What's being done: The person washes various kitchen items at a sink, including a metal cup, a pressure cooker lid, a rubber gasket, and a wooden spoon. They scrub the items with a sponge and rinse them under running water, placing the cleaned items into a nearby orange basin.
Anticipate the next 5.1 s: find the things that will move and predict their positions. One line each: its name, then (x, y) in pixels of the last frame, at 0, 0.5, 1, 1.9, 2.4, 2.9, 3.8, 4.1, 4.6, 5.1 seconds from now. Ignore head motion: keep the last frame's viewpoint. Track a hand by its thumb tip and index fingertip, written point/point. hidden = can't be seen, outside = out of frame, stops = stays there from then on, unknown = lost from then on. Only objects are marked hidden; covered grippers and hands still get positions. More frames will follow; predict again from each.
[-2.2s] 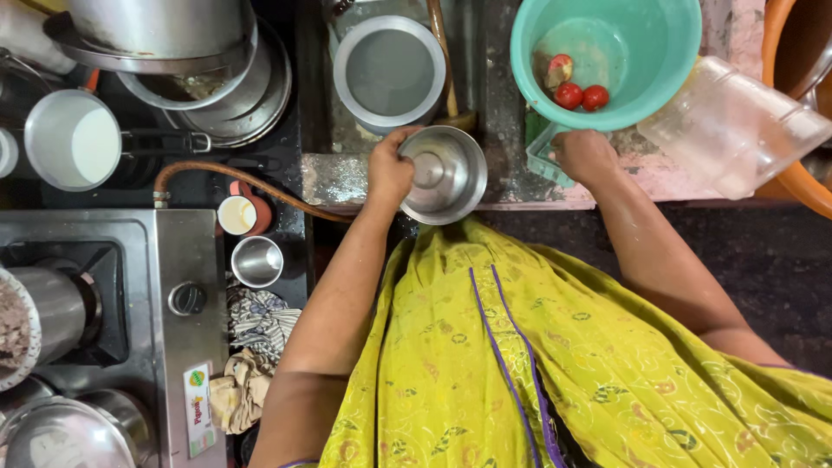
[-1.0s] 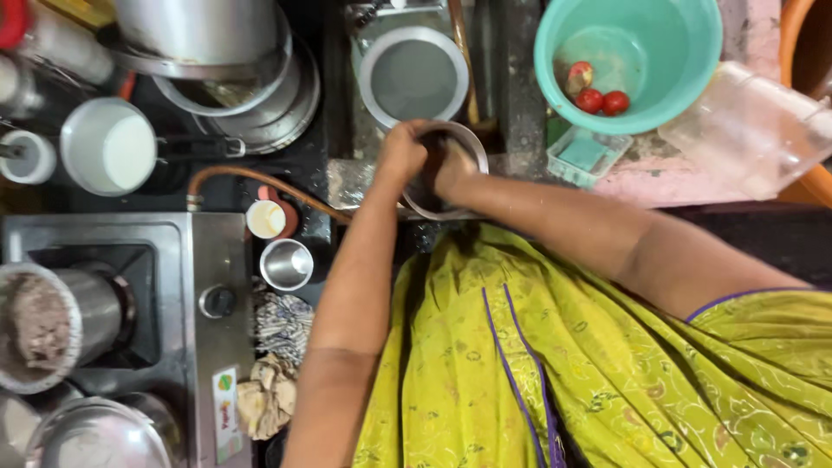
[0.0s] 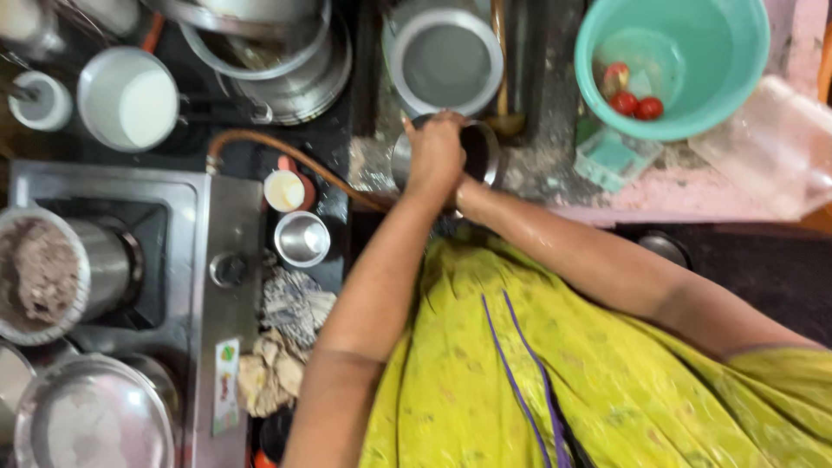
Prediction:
small steel pot: (452, 162) (455, 154) (460, 153) (464, 150) (470, 146) (457, 156) (453, 167) (465, 146) (477, 147) (451, 157)
small dark scrubbing sponge: hidden (442, 197) (442, 204) (458, 203) (457, 188) (461, 113) hidden hidden hidden hidden
left hand: (446, 143)/(462, 123) (453, 127)/(472, 111) (464, 126)/(484, 113) (481, 119)/(488, 114) (463, 112)/(472, 100) (452, 118)/(468, 104) (468, 133)/(482, 122) (469, 119)/(485, 104) (478, 114)/(489, 99) (445, 119)/(463, 105)
right hand: (420, 194)/(412, 183) (448, 222)/(440, 210) (433, 213)/(431, 196) (438, 199)/(437, 180) (471, 193)/(463, 183) (501, 167)/(492, 153) (483, 165)/(476, 155) (444, 192)/(438, 170) (464, 185)/(460, 168) (468, 174)/(463, 168)

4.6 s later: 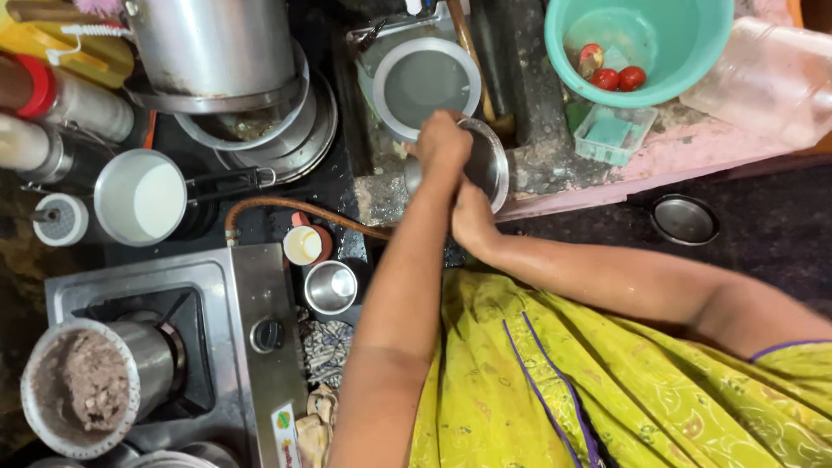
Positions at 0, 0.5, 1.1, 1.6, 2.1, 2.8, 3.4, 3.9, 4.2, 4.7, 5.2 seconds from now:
small steel pot: (462, 166) (440, 182) (444, 190) (446, 190) (440, 185) (446, 190) (450, 194) (461, 175) (446, 150) (446, 130) (457, 110)
left hand: (454, 137)/(461, 120) (424, 149)/(438, 132) (427, 158)/(442, 138) (424, 158)/(445, 134) (417, 156)/(436, 134) (421, 161)/(442, 138) (447, 164)/(462, 147) (452, 152)/(465, 130) (422, 113)/(431, 93) (413, 93)/(420, 88) (384, 107)/(427, 105)
right hand: (459, 205)/(451, 190) (460, 193)/(454, 189) (473, 227)/(458, 193) (413, 218)/(407, 214) (415, 220)/(404, 212) (420, 215)/(415, 209) (445, 208)/(442, 194) (435, 206)/(435, 191) (469, 186)/(462, 175) (469, 118)/(449, 127) (457, 165)/(441, 121)

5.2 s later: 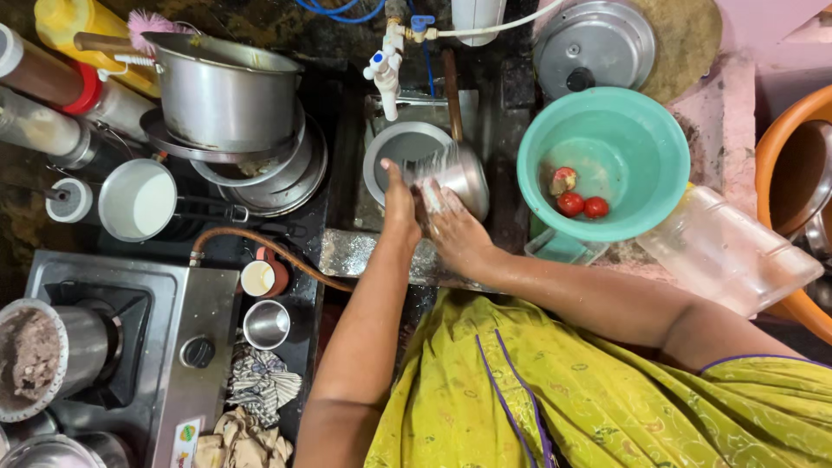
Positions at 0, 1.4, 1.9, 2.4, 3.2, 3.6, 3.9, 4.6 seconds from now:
small steel pot: (450, 185) (421, 209) (429, 218) (435, 207) (430, 218) (416, 235) (422, 239) (440, 226)
left hand: (388, 164)/(428, 171) (380, 195)/(399, 192) (383, 194)/(400, 193) (426, 197)/(427, 199) (369, 196)/(398, 195) (370, 208)/(387, 207) (392, 208)/(402, 210) (390, 207)/(396, 210)
right hand: (436, 233)/(431, 192) (435, 216)/(426, 180) (423, 173)/(408, 165) (423, 164)/(433, 160) (404, 188)/(403, 161) (410, 196)/(392, 175) (420, 193)/(408, 176) (441, 177)/(433, 183)

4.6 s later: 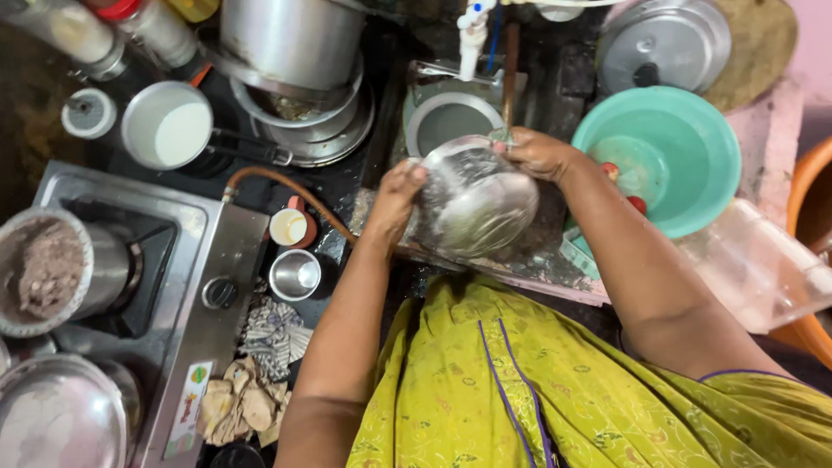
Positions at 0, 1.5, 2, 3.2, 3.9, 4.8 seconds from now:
small steel pot: (474, 198) (446, 226) (450, 215) (461, 189) (514, 225) (461, 140)
left hand: (428, 171)/(430, 175) (426, 197)/(438, 175) (450, 191)/(466, 173) (451, 169)/(456, 147) (496, 186)/(492, 190) (449, 91)/(453, 101)
right hand: (485, 147)/(472, 153) (425, 230)/(417, 217) (432, 265)/(437, 249) (458, 239)/(457, 234) (591, 188)/(606, 163) (473, 30)/(469, 19)

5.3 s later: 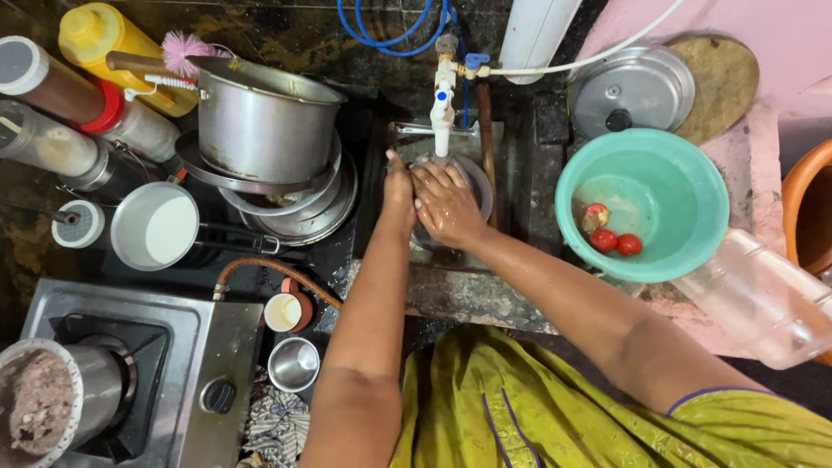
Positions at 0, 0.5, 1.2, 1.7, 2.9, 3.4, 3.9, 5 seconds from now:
small steel pot: (449, 202) (450, 204) (466, 161) (464, 219) (438, 231) (453, 205) (451, 218) (440, 203)
left hand: (396, 155)/(426, 162) (415, 165)/(432, 175) (416, 165)/(433, 161) (446, 195)/(449, 183) (429, 176)/(435, 164) (428, 160)/(431, 165) (427, 193)/(431, 177) (404, 196)/(403, 168)
right hand: (419, 189)/(417, 170) (430, 167)/(435, 169) (502, 155)/(497, 152) (453, 210)/(447, 206) (475, 242)/(460, 236) (492, 211)/(487, 197) (469, 234)/(451, 231) (409, 133)/(418, 155)

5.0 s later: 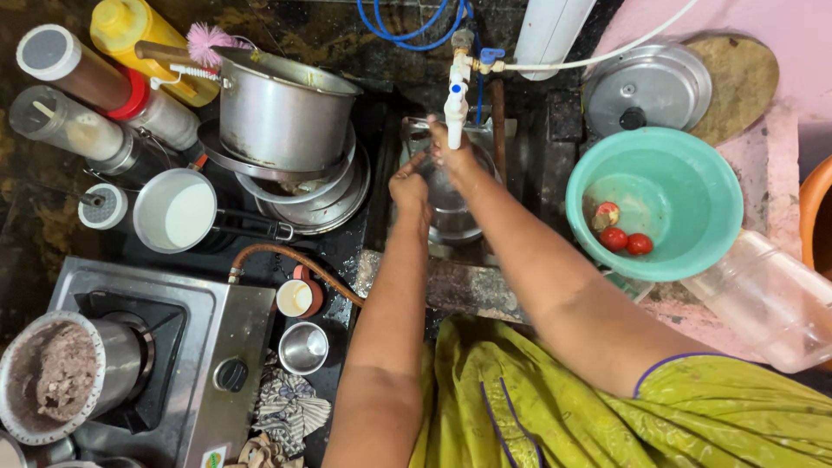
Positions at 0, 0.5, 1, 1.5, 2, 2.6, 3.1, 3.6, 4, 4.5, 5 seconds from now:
small steel pot: (455, 189) (454, 195) (462, 200) (473, 176) (479, 202) (448, 189) (473, 172) (465, 222) (516, 191) outside outside
white tap handle with blue cap: (456, 88) (456, 88) (456, 88) (456, 88) (456, 88) (456, 88) (464, 77) (470, 80) (443, 75) (413, 68) (413, 68)
left hand: (420, 180)/(420, 152) (426, 148)/(428, 134) (445, 163)/(453, 158) (431, 143)/(436, 135) (459, 163)/(468, 153) (421, 178)/(416, 151) (441, 53)/(454, 63) (509, 76)/(484, 80) (528, 91)/(533, 73) (582, 202)/(590, 192) (570, 201)/(550, 185)
right hand: (428, 117)/(435, 139) (488, 234)/(464, 228) (482, 229)/(474, 219) (513, 171)/(506, 165) (496, 247)/(477, 228) (433, 216)/(437, 206) (494, 216)/(478, 209) (492, 238)/(484, 223) (566, 189)/(560, 164) outside outside

